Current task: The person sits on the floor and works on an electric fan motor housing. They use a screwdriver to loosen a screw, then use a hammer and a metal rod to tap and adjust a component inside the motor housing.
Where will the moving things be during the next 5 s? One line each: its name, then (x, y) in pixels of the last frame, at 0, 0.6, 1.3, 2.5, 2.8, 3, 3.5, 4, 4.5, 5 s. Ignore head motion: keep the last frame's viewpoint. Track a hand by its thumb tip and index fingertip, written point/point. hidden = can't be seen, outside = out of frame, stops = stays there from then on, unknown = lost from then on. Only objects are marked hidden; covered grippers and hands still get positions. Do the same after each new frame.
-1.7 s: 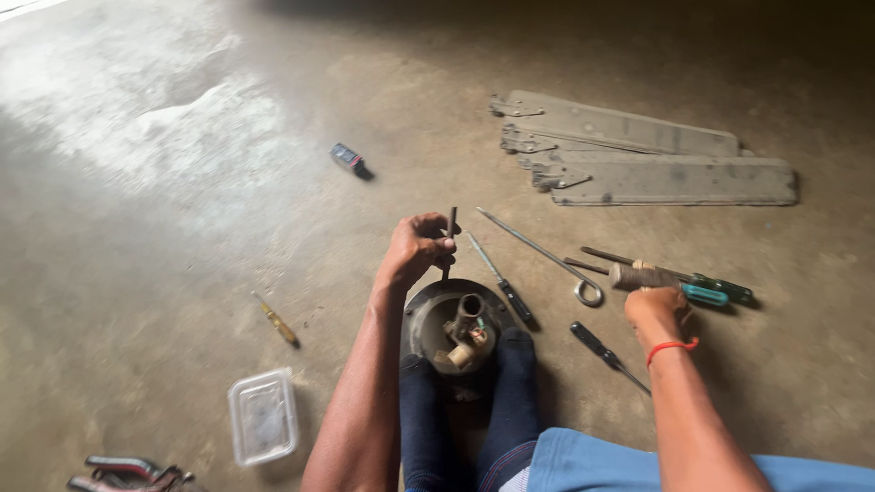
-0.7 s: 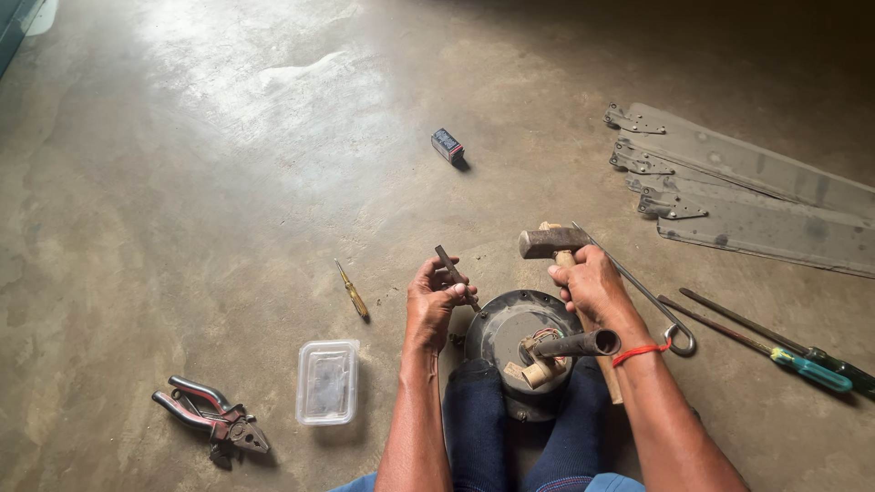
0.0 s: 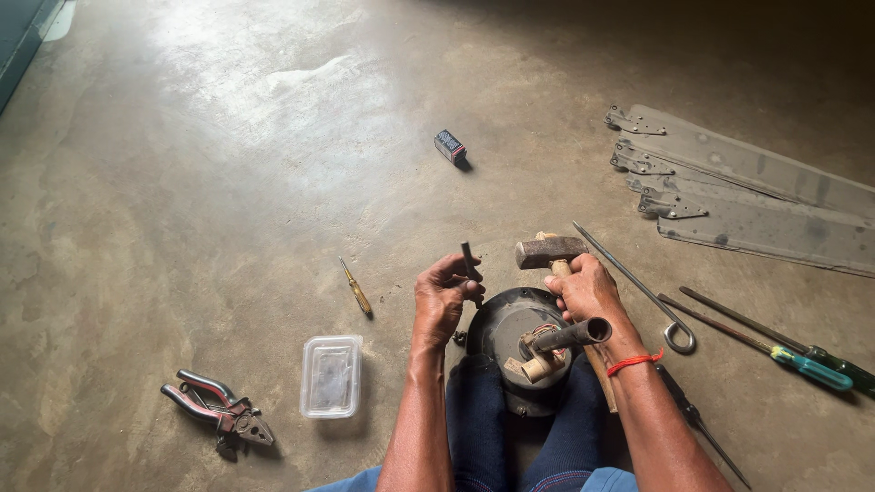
hammer with wooden handle: (559, 264) (564, 261) (572, 235) (569, 240) (567, 239) (567, 241) (555, 239) (555, 234) (556, 216) (559, 200)
short dark metal rod: (472, 272) (493, 274) (489, 271) (496, 274) (496, 276) (498, 278) (495, 277) (497, 275) (492, 274) (490, 272)
left hand: (474, 286)/(477, 262) (464, 299)/(493, 262) (482, 296)/(487, 279) (468, 304)/(492, 276) (470, 303)/(494, 276) (467, 305)/(494, 281) (468, 302)/(492, 277) (468, 306)/(494, 283) (466, 303)/(487, 277) (471, 299)/(487, 278)
right hand: (550, 278)/(563, 275) (554, 276)/(570, 269) (564, 260)/(575, 238) (568, 265)/(576, 244) (567, 263)/(575, 243) (565, 267)/(575, 247) (554, 252)/(562, 242) (560, 250)/(567, 240) (557, 233)/(564, 224) (561, 219)/(566, 213)

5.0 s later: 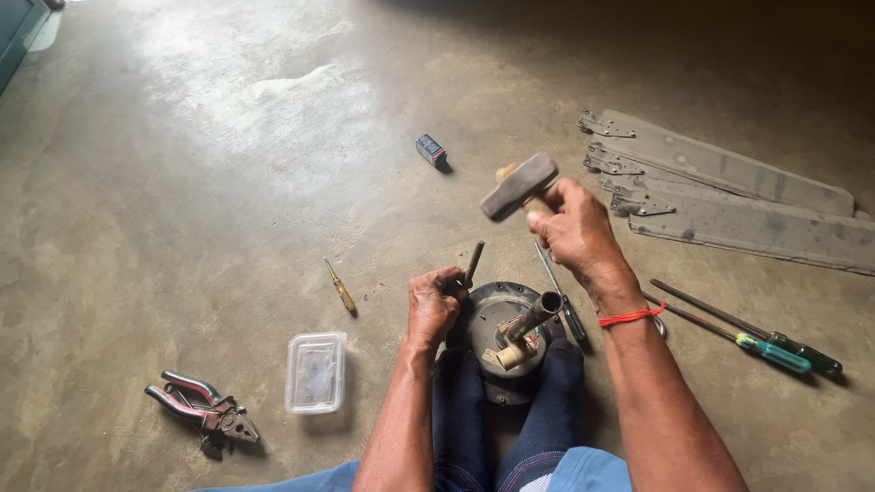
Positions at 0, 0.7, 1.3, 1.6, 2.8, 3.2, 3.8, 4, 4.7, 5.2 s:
hammer with wooden handle: (530, 200) (516, 212) (513, 199) (508, 198) (533, 219) (531, 220) (529, 229) stops
right hand: (533, 218)/(537, 212) (522, 227)/(527, 221) (516, 222)/(519, 205) (514, 216)/(523, 206) (534, 234)/(541, 229) (533, 235)/(537, 232) (529, 244)/(534, 238) (527, 245)/(532, 240) (530, 248)/(535, 242) (531, 252)/(535, 245)

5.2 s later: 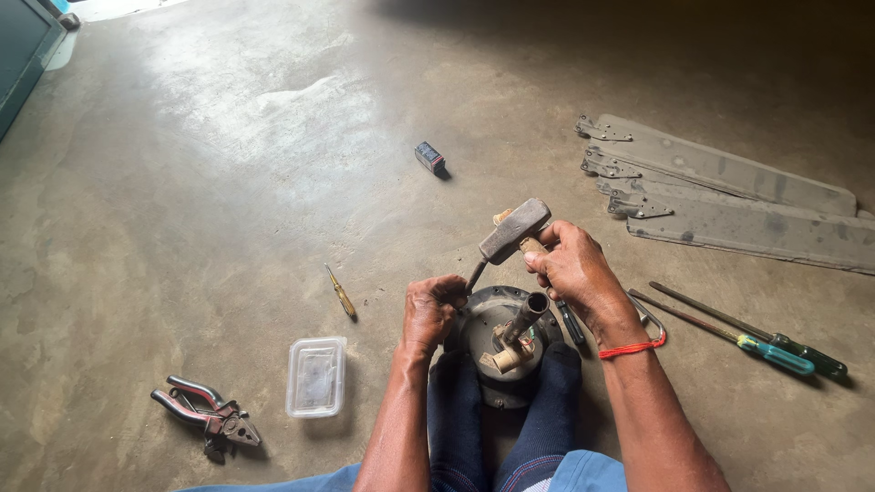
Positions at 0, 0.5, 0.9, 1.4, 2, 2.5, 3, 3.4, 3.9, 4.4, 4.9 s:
hammer with wooden handle: (525, 241) (528, 241) (529, 241) (529, 242) (528, 241) (525, 237) (511, 233) (497, 239) (494, 214) (495, 184) (492, 180)
right hand: (529, 257)/(534, 250) (530, 256)/(534, 248) (530, 255)/(535, 248) (530, 257)/(535, 248) (529, 257)/(534, 248) (525, 252)/(532, 246) (515, 248)/(520, 232) (503, 253)/(506, 232) (503, 230)/(499, 218) (507, 205)/(506, 189) (501, 200)/(502, 184)

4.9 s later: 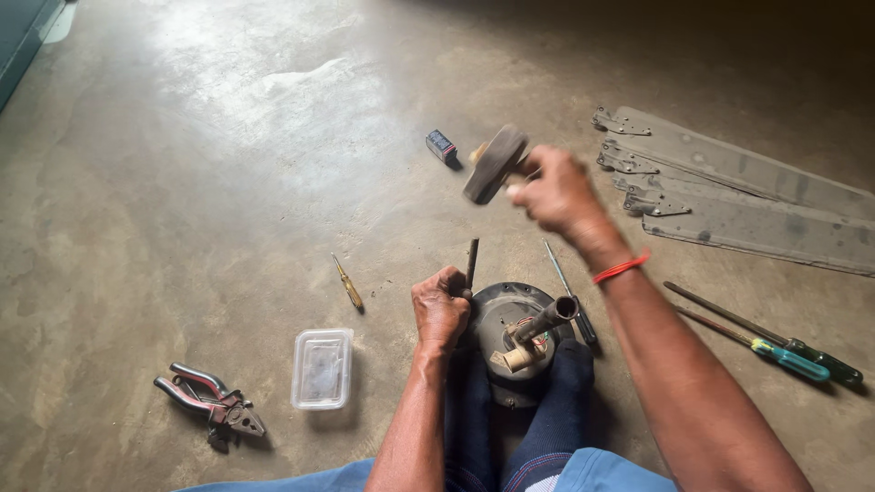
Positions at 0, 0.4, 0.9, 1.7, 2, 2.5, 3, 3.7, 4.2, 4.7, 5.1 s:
hammer with wooden handle: (507, 171) (493, 196) (480, 200) (520, 214) (548, 226) (568, 248) (566, 248) (559, 256) (587, 273) stops
short dark metal rod: (470, 271) (467, 270) (457, 271) (442, 266) (445, 266) (496, 282) (510, 294) (433, 272) (480, 258) (460, 282) (460, 278)
left hand: (460, 294)/(465, 289) (455, 296)/(462, 290) (454, 294)/(453, 292) (448, 288)/(448, 288) (444, 290)/(447, 280) (475, 309)/(485, 291) (492, 318)/(504, 289) (433, 288)/(436, 281) (482, 270)/(482, 260) (446, 293)/(453, 279) (455, 290)/(459, 276)
right hand: (516, 191)/(518, 175) (498, 202)/(499, 192) (490, 205)/(494, 200) (523, 226)/(529, 223) (553, 235)/(555, 233) (567, 247)/(571, 255) (567, 248)/(569, 252) (560, 261)/(564, 264) (567, 276)/(569, 287) stops

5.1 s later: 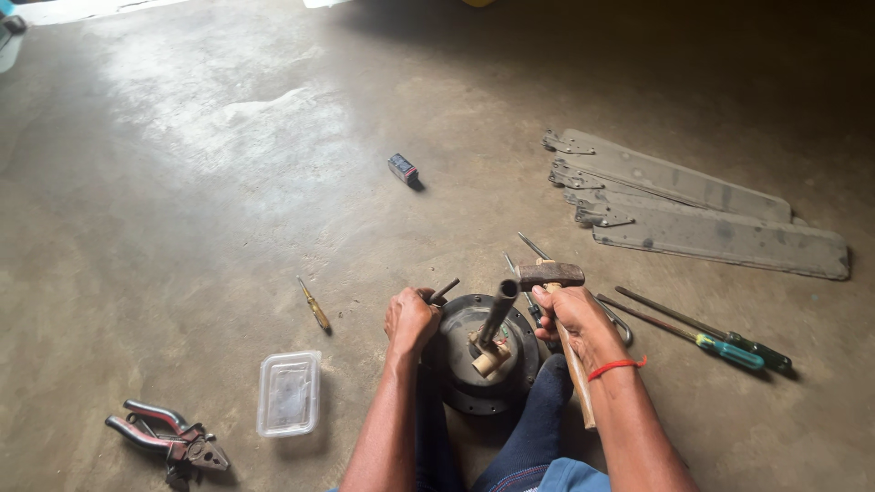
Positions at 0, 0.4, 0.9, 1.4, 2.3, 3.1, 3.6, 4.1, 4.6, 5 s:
hammer with wooden handle: (552, 287) (546, 282) (537, 282) (534, 284) (537, 284) (540, 283) (539, 285) (543, 288) (536, 287) (534, 287)
short dark metal rod: (437, 294) (431, 282) (452, 267) (468, 265) (467, 269) (472, 269) (490, 265) (458, 269) (435, 273) (450, 272)
left hand: (433, 306)/(437, 292) (432, 296)/(431, 287) (453, 274)/(459, 266) (471, 278)/(473, 264) (450, 297)/(472, 270) (471, 289)/(479, 266) (464, 287)/(486, 274) (453, 290)/(460, 277) (442, 290)/(442, 275) (441, 294)/(454, 271)

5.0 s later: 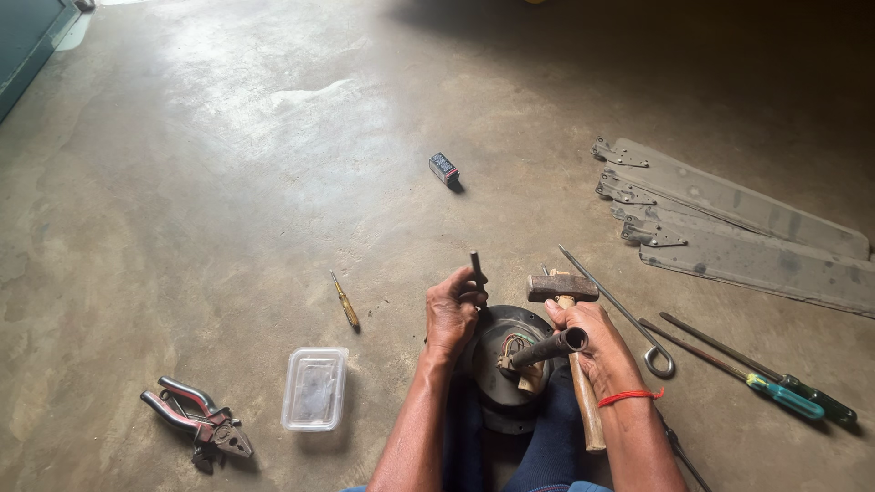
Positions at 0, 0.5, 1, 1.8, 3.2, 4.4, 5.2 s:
hammer with wooden handle: (565, 299) (563, 299) (558, 279) (495, 223) (486, 228) (499, 232) (498, 229)
left hand: (468, 299)/(483, 277) (472, 302)/(488, 276) (473, 301)/(487, 284) (470, 302)/(478, 286) (457, 304)/(464, 286) (467, 299)/(472, 288) (465, 301)/(471, 291)
right hand: (550, 303)/(557, 314) (547, 302)/(557, 310) (542, 286)/(546, 302) (500, 245)/(502, 235) (491, 251)/(500, 233) (502, 252)/(512, 236) (504, 252)/(513, 235)

